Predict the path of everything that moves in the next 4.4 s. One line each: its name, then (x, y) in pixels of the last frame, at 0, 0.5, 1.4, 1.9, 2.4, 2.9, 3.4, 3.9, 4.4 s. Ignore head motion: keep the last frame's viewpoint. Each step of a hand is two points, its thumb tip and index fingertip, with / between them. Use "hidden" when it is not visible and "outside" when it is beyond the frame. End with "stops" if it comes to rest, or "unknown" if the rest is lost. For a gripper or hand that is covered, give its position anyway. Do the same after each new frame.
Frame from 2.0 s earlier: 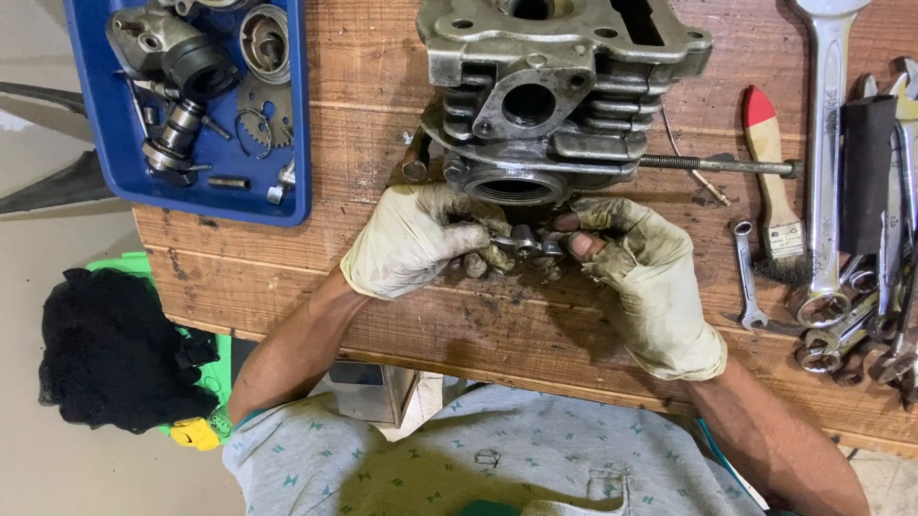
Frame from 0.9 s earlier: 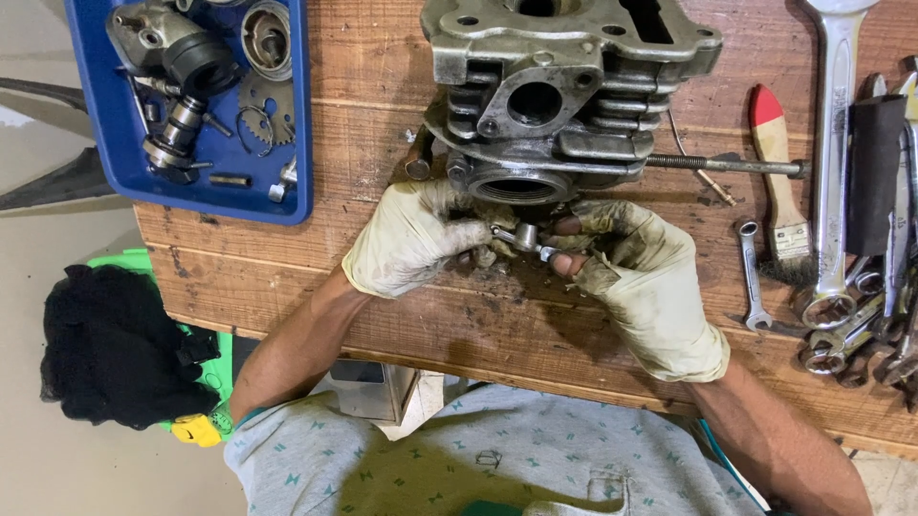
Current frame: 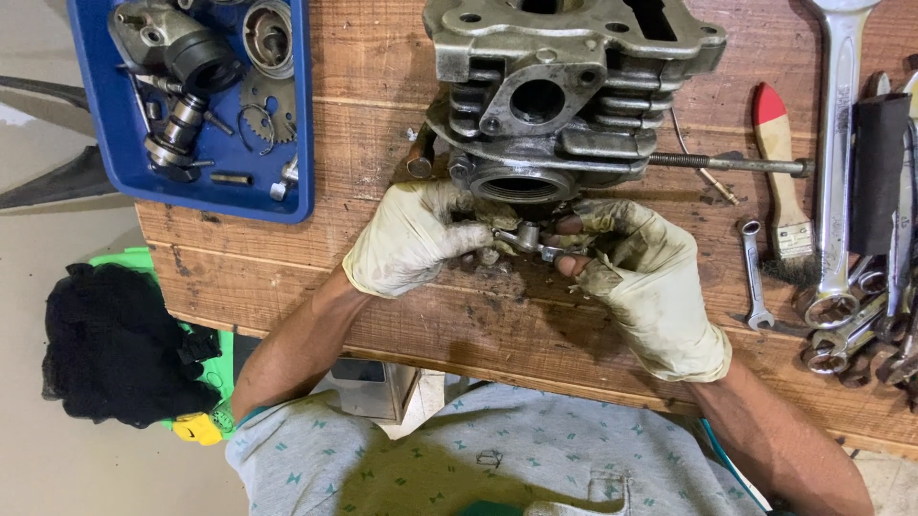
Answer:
metal rocker arm: (528, 239) (528, 239) (529, 238) (528, 239) (523, 241) (506, 256) stops
metal rocker arm: (288, 173) (288, 173) (288, 173) (288, 173) (288, 173) (288, 173) (288, 173) (288, 173) (271, 165)
left hand: (497, 226)/(501, 199) (499, 229)/(501, 202) (499, 233)/(500, 207) (499, 232)/(498, 207) (489, 242)/(491, 223) (366, 256)/(381, 225) (291, 185)/(274, 177) (227, 189)/(248, 196) (254, 199)/(245, 166)
right hand: (545, 271)/(565, 224) (552, 277)/(571, 220) (564, 278)/(577, 219) (557, 273)/(573, 210) (546, 261)/(565, 223) (533, 265)/(547, 232) stops

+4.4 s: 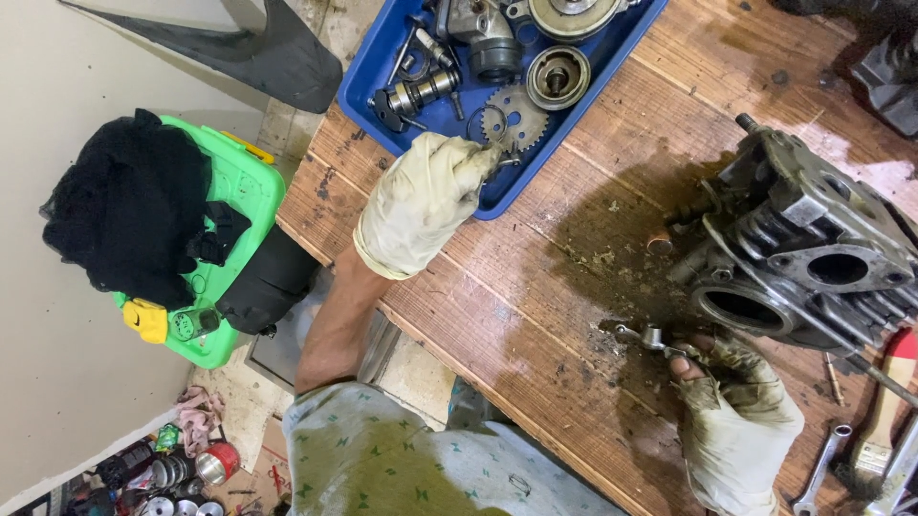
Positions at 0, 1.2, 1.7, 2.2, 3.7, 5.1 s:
metal rocker arm: (651, 338) (651, 338) (653, 337) (654, 333) (661, 338) (670, 353)
metal rocker arm: (496, 161) (482, 187) (486, 186) (492, 162) (488, 170) (577, 282)
left hand: (469, 178)/(491, 152) (456, 177)/(465, 131) (459, 173)/(469, 130) (479, 149)/(497, 114) (474, 171)/(480, 151) (559, 285)/(576, 282)
right hand: (679, 359)/(701, 341) (679, 359)/(704, 340) (679, 359)/(702, 339) (685, 354)/(705, 341) (690, 355)/(711, 338) (704, 365)/(716, 342)

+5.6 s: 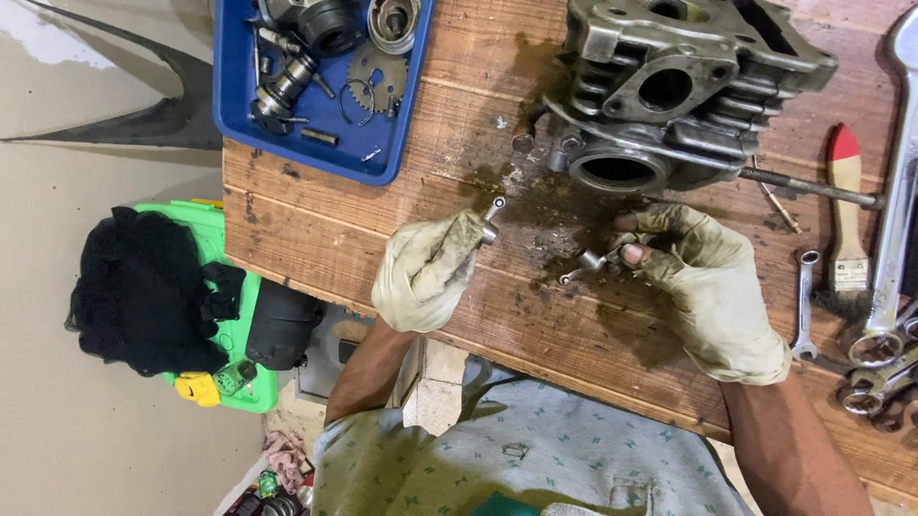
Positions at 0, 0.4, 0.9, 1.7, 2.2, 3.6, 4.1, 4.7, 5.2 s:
metal rocker arm: (488, 231) (497, 240) (500, 244) (497, 240) (475, 239) (519, 249) (518, 247) (522, 248) hidden
left hand: (468, 244)/(466, 230) (478, 253)/(480, 244) (485, 250)/(492, 237) (472, 249)/(476, 230) (458, 237)/(471, 198) (516, 236)/(533, 203) (515, 235)/(534, 205) (518, 236)/(537, 205) (536, 265)/(551, 198)

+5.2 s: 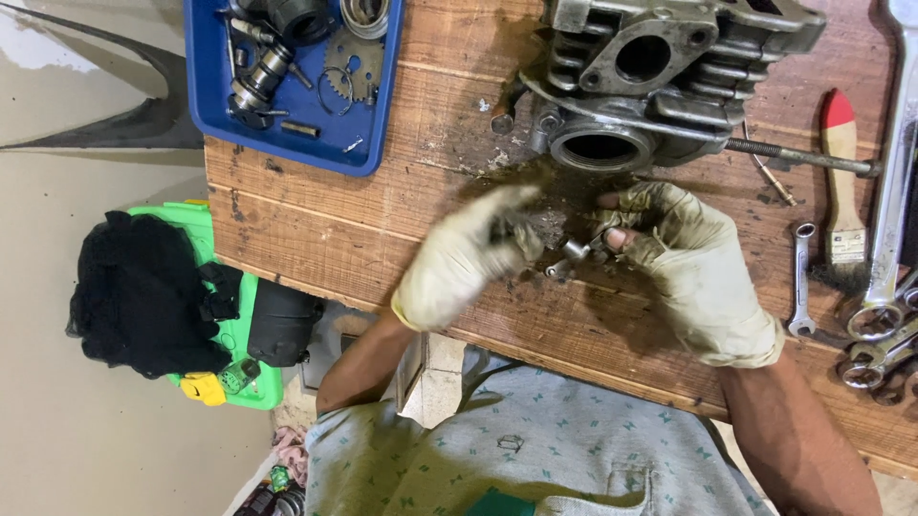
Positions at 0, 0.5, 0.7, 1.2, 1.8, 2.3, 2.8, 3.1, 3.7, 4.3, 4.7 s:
metal rocker arm: (575, 251) (553, 254) (495, 210) (340, 119) (353, 127) stops
metal rocker arm: hidden hidden hidden hidden (528, 236) (569, 243) (593, 233) (585, 231) (592, 238) (593, 242) (584, 230)
left hand: (522, 252)/(537, 183) (539, 268)/(531, 243) (469, 240)/(471, 237) (348, 140)/(313, 109) (541, 233)/(549, 182) (577, 229)/(566, 193) (585, 233)/(568, 200) (574, 252)/(557, 224) (591, 263)/(575, 230) (604, 239)/(589, 211) (593, 239)/(578, 211)
right hand: (606, 237)/(606, 200) (585, 250)/(596, 212) (585, 254)/(594, 204) (568, 259)/(573, 212) (568, 269)/(593, 214) (582, 273)/(625, 214) (614, 257)/(654, 226) (606, 256)/(647, 225) (614, 268)/(664, 230) (622, 271)/(663, 224) (621, 263)/(667, 218)

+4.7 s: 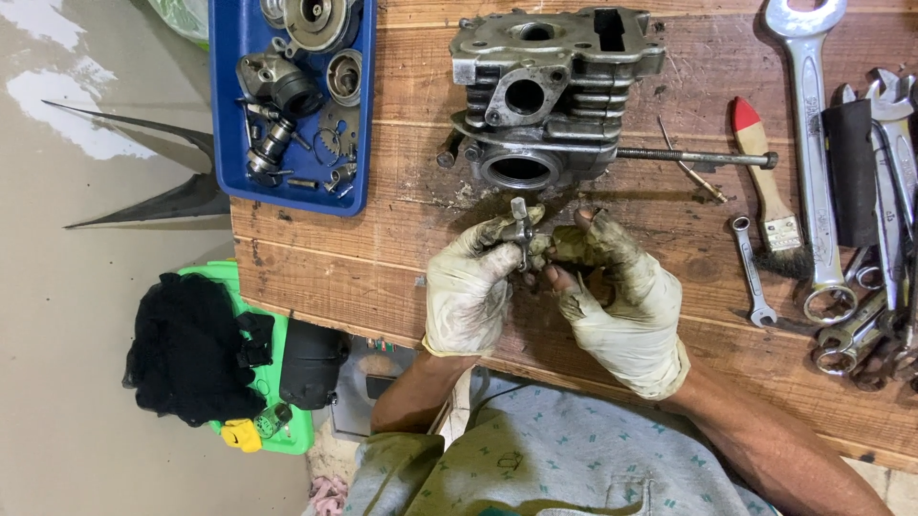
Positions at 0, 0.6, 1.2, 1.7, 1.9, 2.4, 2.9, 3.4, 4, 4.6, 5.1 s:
metal rocker arm: (524, 236) (519, 234) (546, 256) (541, 245) (539, 247) (544, 249) stops
left hand: (530, 243)/(517, 221) (529, 243)/(514, 218) (536, 270)/(541, 238) (511, 259)/(519, 222) (513, 262)/(509, 223) (518, 270)/(507, 235) (527, 280)/(516, 243) (532, 279)/(525, 245) (538, 288)/(527, 263) (537, 270)/(527, 257) (537, 267)/(525, 243)
right hand: (553, 260)/(578, 215) (560, 259)/(584, 211) (569, 256)/(598, 191) (568, 251)/(592, 193) (566, 250)/(586, 198) (565, 252)/(588, 188) (573, 244)/(593, 186) (573, 242)/(595, 185) (568, 241)/(585, 187) stops

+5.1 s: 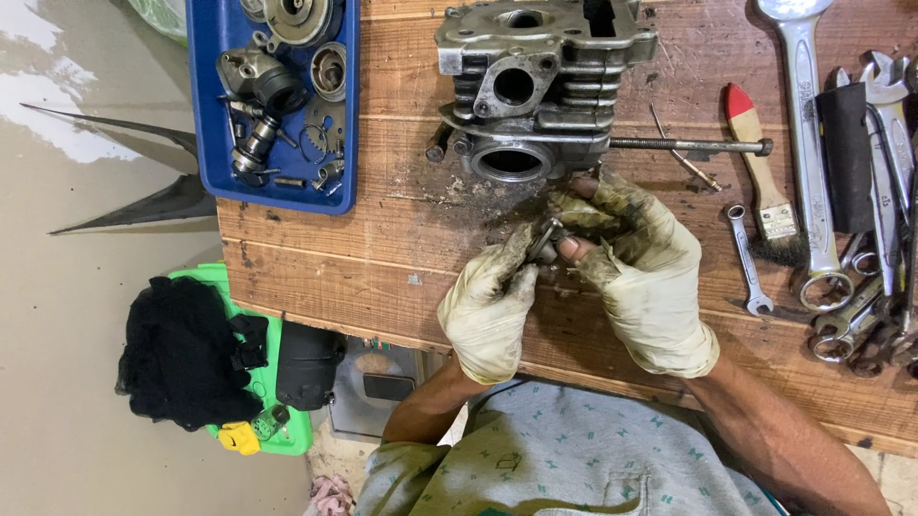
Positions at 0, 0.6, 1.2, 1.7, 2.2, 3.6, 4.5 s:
metal rocker arm: (544, 245) (537, 236) (489, 191) (452, 202) (480, 175) (503, 176) (489, 192)
left hand: (530, 264)/(517, 241) (508, 253)/(497, 232) (463, 214)/(450, 204) (435, 221)/(418, 206) (469, 201)/(433, 185) (504, 174)/(478, 166) (493, 177)/(467, 179)
right hand: (560, 245)/(582, 184) (558, 232)/(579, 182) (560, 230)/(576, 182) (528, 246)/(536, 218) (525, 245)/(524, 232) (523, 249)/(521, 237) (570, 242)/(581, 214)

